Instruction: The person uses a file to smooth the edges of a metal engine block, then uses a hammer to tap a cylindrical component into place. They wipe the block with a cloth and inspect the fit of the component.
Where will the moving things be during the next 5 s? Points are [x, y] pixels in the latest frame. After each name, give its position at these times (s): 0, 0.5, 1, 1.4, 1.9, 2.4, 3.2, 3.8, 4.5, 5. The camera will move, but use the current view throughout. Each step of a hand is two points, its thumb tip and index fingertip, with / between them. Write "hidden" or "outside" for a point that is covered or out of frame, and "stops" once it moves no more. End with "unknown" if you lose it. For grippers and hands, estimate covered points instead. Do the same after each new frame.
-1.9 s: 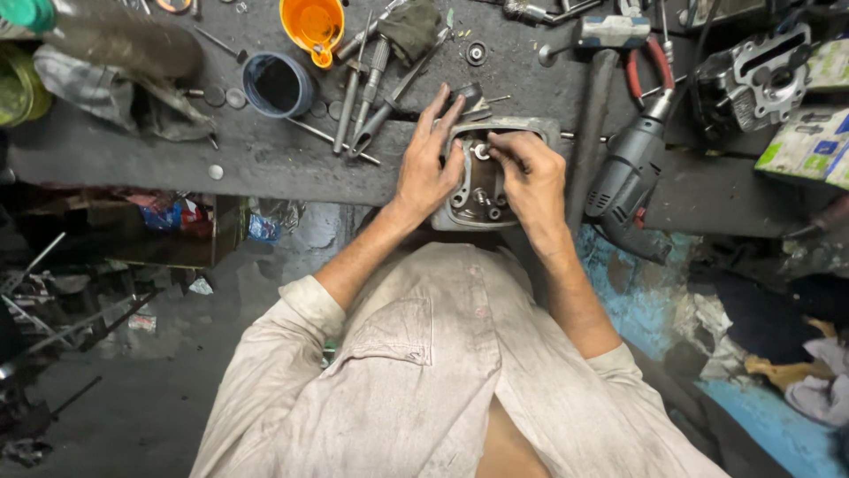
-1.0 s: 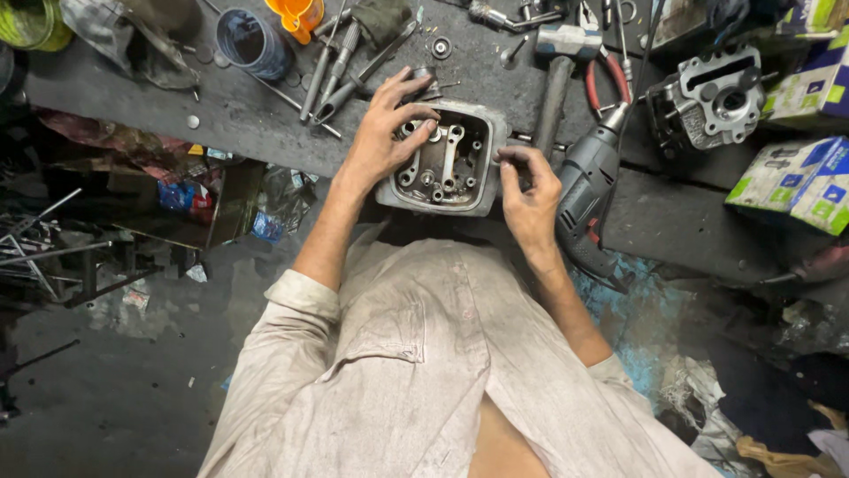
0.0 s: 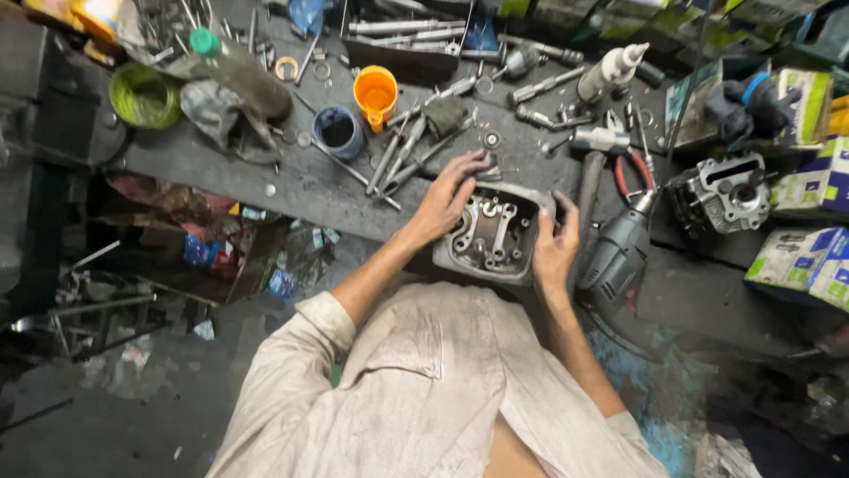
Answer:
steel-headed hammer: [589, 193] [589, 193] [589, 193] [589, 193] [589, 193] [589, 193] [591, 203] [653, 254] [675, 244] [681, 246]
knurled steel driver punch: [432, 101] [432, 101] [432, 101] [443, 108] [461, 75] [528, 147] [532, 158] [522, 160] stops
left hand: [474, 180]/[487, 164] [398, 129]/[390, 127] [435, 172]/[422, 163] [473, 83]/[470, 73] [452, 59]/[442, 24] [507, 119]/[532, 115] [518, 172]/[527, 152] [508, 184]/[520, 167] stops
right hand: [544, 209]/[553, 191] [557, 219]/[570, 210] [554, 219]/[565, 209] [552, 214]/[562, 206] [549, 219]/[558, 210] [550, 219]/[561, 200] [576, 176]/[607, 170] [652, 183]/[614, 178] [650, 135]/[603, 140] [622, 117]/[588, 138]

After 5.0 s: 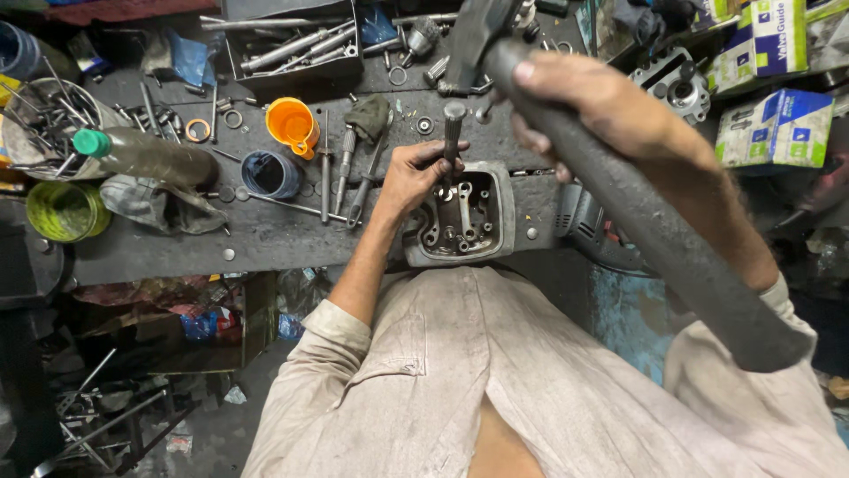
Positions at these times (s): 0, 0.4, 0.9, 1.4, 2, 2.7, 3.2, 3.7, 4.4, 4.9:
steel-headed hammer: [617, 179] [585, 201] [611, 187] [608, 196] [585, 191] [583, 173] [633, 148] [599, 207] [599, 211] [610, 74]
left hand: [454, 163]/[462, 144] [456, 161]/[465, 144] [481, 115]/[470, 145] [479, 123]/[475, 142] [478, 124]/[472, 146] [479, 126]/[464, 150] [480, 134]/[464, 152] stops
right hand: [521, 70]/[500, 99] [496, 107]/[490, 134] [525, 77]/[502, 97] [497, 93]/[498, 137] [501, 101]/[487, 124] [539, 53]/[524, 82] [646, 4]/[591, 34] [504, 113]/[497, 148] [501, 114]/[507, 157] outside/[610, 7]

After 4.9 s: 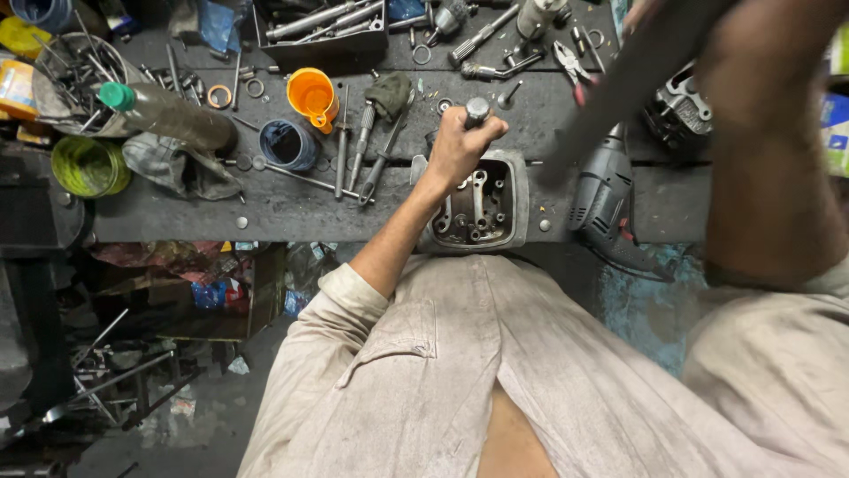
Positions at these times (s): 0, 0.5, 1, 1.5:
steel-headed hammer: [643, 60] [663, 154] [626, 190] [666, 44]
right hand: outside [659, 11]/[614, 60] [529, 86]/[531, 132] outside

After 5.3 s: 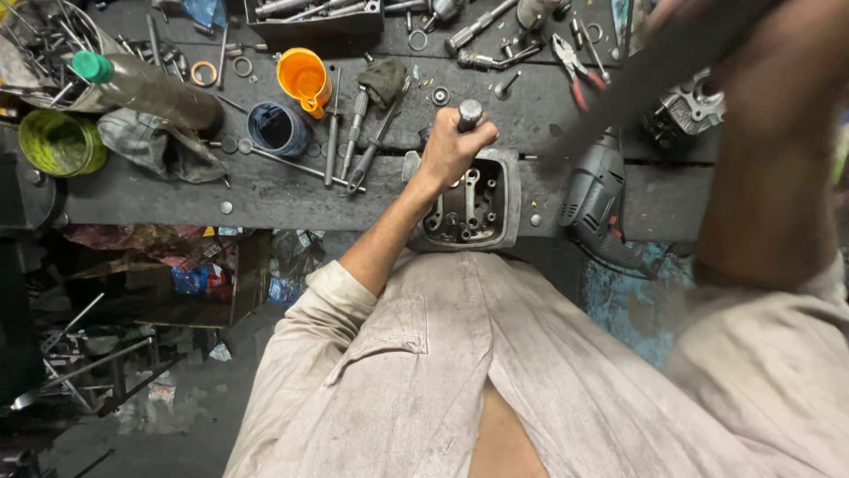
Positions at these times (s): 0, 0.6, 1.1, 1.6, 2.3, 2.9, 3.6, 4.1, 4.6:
steel-headed hammer: [663, 60] [717, 132] [618, 190] [632, 126] [625, 137] [652, 42] [726, 148] [627, 204] [596, 200]
right hand: outside outside/[695, 1] [551, 72]/[539, 121] [590, 46]/[576, 97] [628, 19]/[596, 58] outside outside/[703, 55] [561, 95]/[557, 142] unknown

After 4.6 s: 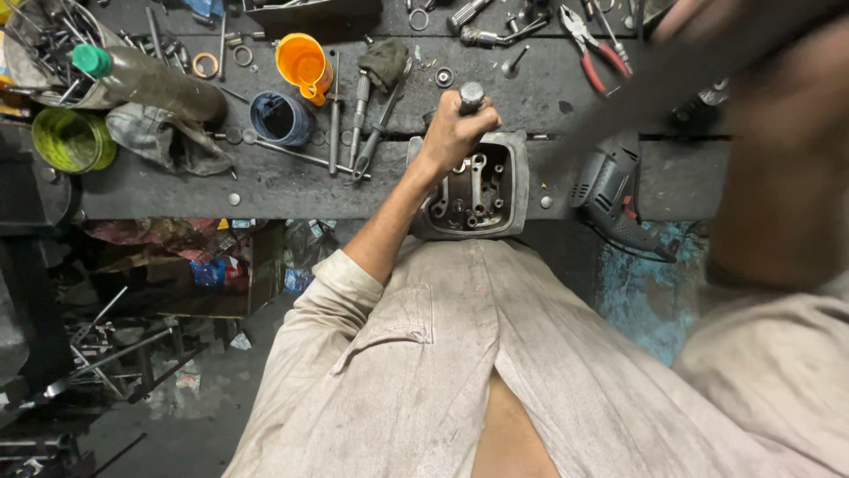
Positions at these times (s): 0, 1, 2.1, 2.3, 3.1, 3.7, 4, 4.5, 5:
aluminium cylinder head: [471, 186] [471, 186] [471, 186] [471, 186] [460, 187] [461, 189] [470, 185] [468, 191] [537, 141]
steel-headed hammer: [608, 180] [575, 177] [547, 157] stops
knurled steel driver punch: [470, 112] [388, 107] [413, 64] [428, 87] stops
engine valve: [541, 137] [541, 137] [494, 124] [476, 138] [467, 148] [464, 158] [605, 44] [573, 182] [642, 155]
left hand: [494, 115]/[475, 131] [397, 108]/[384, 94] [405, 90]/[403, 33] [413, 98]/[413, 62] [417, 139]/[422, 127] [418, 142]/[424, 130] [448, 131]/[428, 112] [451, 121]/[427, 125] [503, 173]/[480, 169]

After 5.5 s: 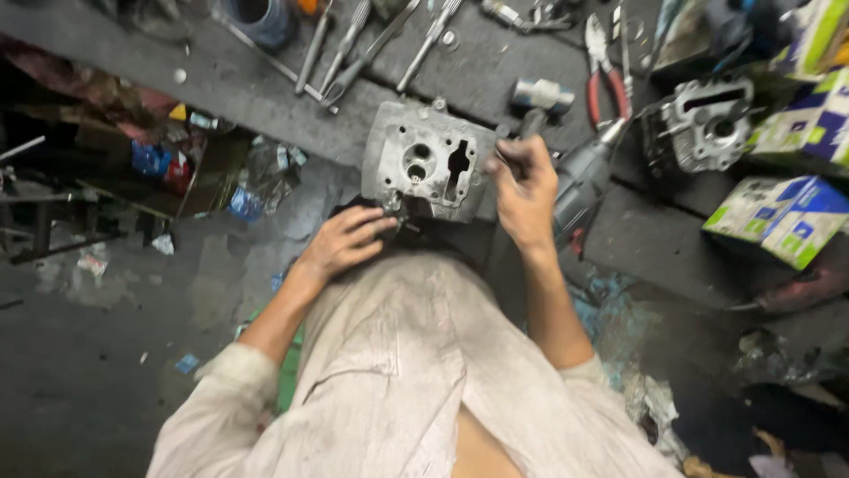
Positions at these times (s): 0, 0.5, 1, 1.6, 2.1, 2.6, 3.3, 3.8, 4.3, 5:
engine valve: [501, 159] [441, 153] [439, 165] [426, 170] [420, 174] [415, 178] stops
left hand: [374, 246]/[376, 241] [386, 212]/[383, 200] [399, 209]/[405, 195] [396, 203]/[399, 192] [395, 203]/[399, 188] [396, 201]/[398, 188] [392, 203]/[395, 189] [392, 200]/[400, 187] stops
right hand: [491, 154]/[504, 151] [428, 155]/[445, 151] [436, 164]/[449, 160] [432, 192]/[424, 168] [420, 205]/[418, 174] [416, 211]/[415, 179] stops

